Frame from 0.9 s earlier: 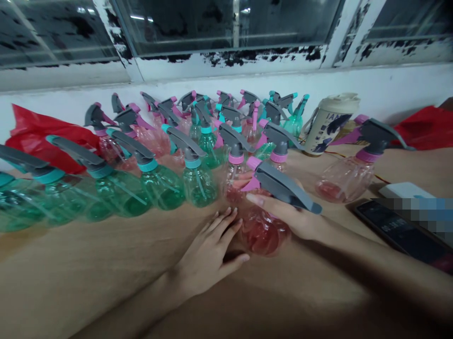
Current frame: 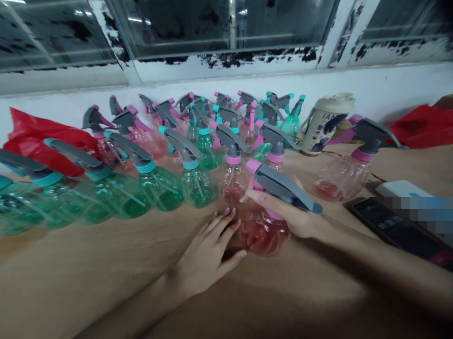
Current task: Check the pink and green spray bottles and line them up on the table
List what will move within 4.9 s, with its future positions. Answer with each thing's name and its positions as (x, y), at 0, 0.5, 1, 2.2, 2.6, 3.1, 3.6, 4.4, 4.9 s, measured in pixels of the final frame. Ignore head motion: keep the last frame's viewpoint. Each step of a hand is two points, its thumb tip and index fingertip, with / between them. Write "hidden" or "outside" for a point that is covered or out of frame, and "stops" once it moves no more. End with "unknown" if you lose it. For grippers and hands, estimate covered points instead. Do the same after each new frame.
right hand: (249, 195)/(249, 199) (246, 198)/(236, 192) (247, 199)/(241, 194) (247, 195)/(253, 197) (246, 195)/(243, 193) (248, 192)/(253, 204) (247, 198)/(244, 191) (246, 196)/(243, 194) (245, 205)/(248, 202)

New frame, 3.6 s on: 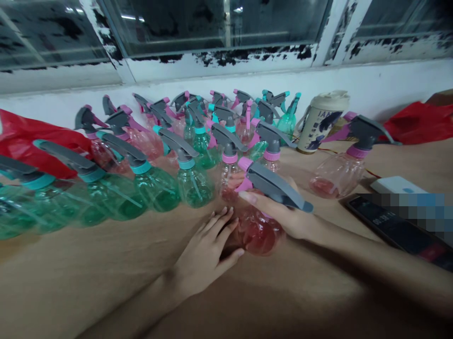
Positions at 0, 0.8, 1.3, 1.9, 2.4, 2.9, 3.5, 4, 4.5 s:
pink spray bottle: (261, 212) (261, 212) (262, 216) (266, 218) (304, 204) (310, 171) (303, 160) stops
pink spray bottle: (344, 162) (344, 162) (344, 162) (344, 162) (344, 162) (344, 162) (344, 162) (392, 147) (430, 150)
left hand: (242, 251)/(238, 222) (242, 251)/(239, 221) (241, 251)/(237, 222) (241, 252)/(238, 222) (240, 247)/(238, 222) (276, 244)/(275, 220) (289, 235)/(288, 214) (299, 234)/(299, 213) (295, 241)/(296, 215)
right hand: (243, 197)/(240, 190) (242, 195)/(239, 193) (241, 204)/(244, 201) (247, 237)/(248, 216) (300, 222)/(301, 195) (310, 175)/(315, 159) (308, 171)/(315, 145) (356, 156)/(358, 146) (366, 153)/(361, 150)

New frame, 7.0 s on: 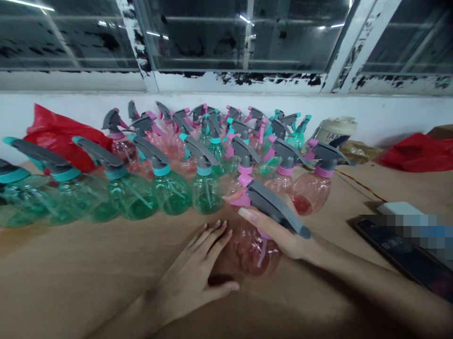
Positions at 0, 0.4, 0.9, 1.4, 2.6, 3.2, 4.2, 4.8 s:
right hand: (241, 215)/(238, 212) (240, 219)/(231, 205) (242, 218)/(248, 223) (242, 214)/(242, 220) (244, 214)/(246, 222) (242, 228)/(231, 194) (244, 213)/(246, 222) (244, 218)/(237, 206)

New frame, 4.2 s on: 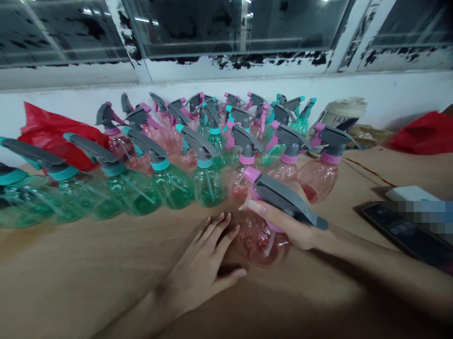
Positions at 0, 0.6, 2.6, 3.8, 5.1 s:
pink spray bottle: (268, 223) (264, 222) (308, 225) (366, 161) hidden
left hand: (242, 271)/(237, 229) (241, 271)/(238, 230) (237, 263)/(237, 227) (291, 255)/(307, 240) outside
right hand: (247, 205)/(250, 213) (247, 210)/(239, 197) (298, 227)/(301, 211) (357, 158)/(350, 152) outside

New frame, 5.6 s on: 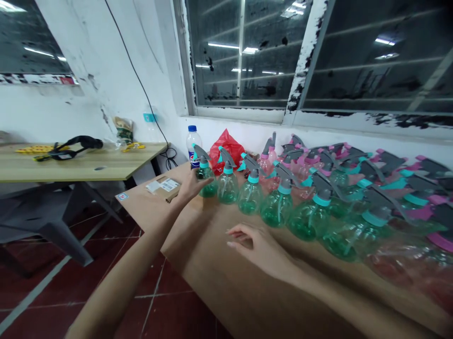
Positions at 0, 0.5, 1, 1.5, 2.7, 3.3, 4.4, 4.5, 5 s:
green spray bottle: (235, 193) (293, 244) outside outside outside outside outside outside outside
right hand: (231, 244)/(229, 238) (319, 280)/(317, 220) outside/(451, 261) outside outside outside outside outside outside

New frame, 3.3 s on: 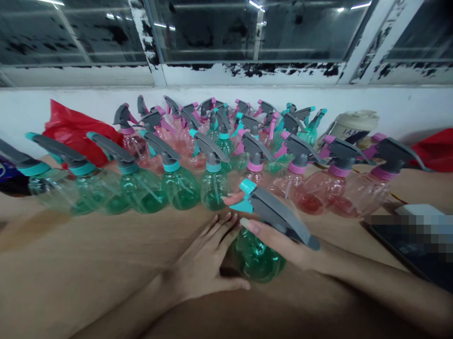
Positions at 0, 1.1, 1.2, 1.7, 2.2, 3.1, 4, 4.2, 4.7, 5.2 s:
left hand: (250, 292)/(244, 224) (248, 285)/(245, 224) (247, 284)/(245, 224) stops
right hand: (243, 226)/(230, 208) (244, 222)/(233, 204) (244, 223)/(233, 204) (244, 222)/(234, 206) (246, 223)/(234, 204) (245, 222)/(234, 203) (247, 222)/(236, 200) (246, 222)/(235, 200) (252, 216)/(244, 217) (249, 222)/(236, 200)

